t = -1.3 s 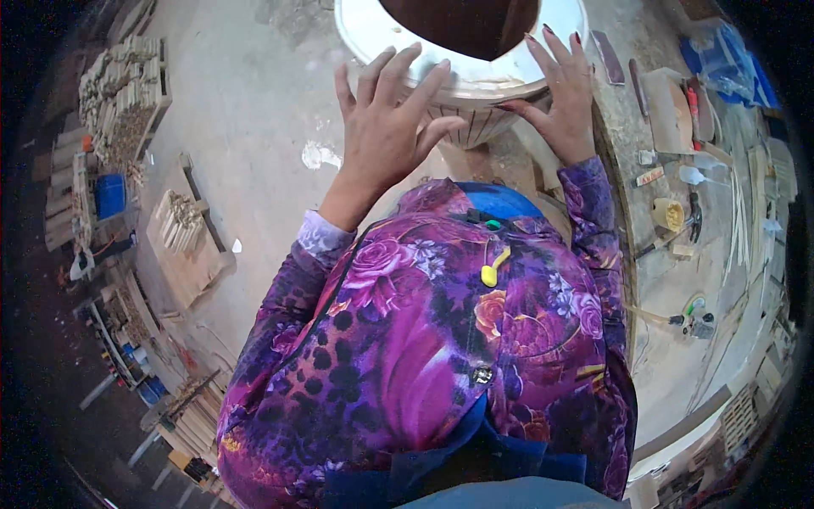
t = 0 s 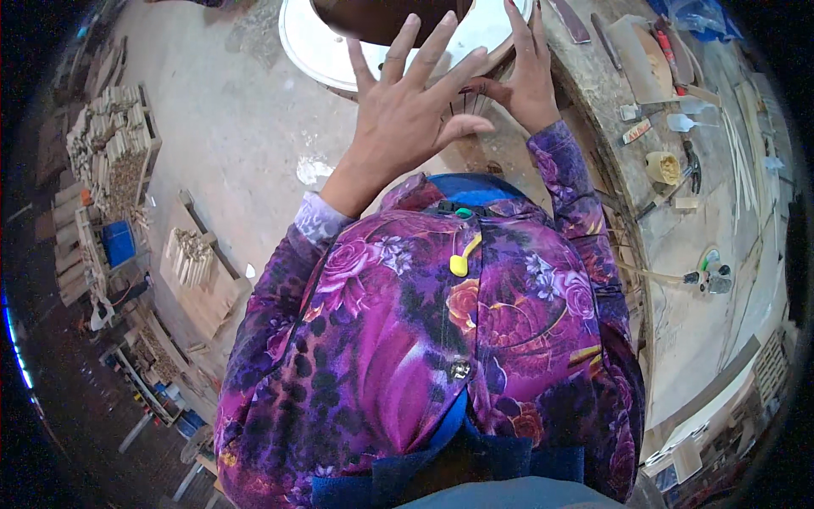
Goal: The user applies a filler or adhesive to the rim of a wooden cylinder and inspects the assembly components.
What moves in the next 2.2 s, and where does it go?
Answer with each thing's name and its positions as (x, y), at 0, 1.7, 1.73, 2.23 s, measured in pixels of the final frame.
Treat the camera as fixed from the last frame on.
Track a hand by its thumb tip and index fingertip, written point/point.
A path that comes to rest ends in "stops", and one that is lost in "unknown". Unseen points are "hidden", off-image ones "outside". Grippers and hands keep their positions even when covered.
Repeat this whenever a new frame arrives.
left hand: (491, 129)/(480, 60) (457, 125)/(438, 56) (463, 125)/(439, 57) (464, 133)/(456, 66)
right hand: (451, 89)/(513, 0) (461, 94)/(519, 5) (462, 94)/(519, 5) (473, 90)/(489, 24)

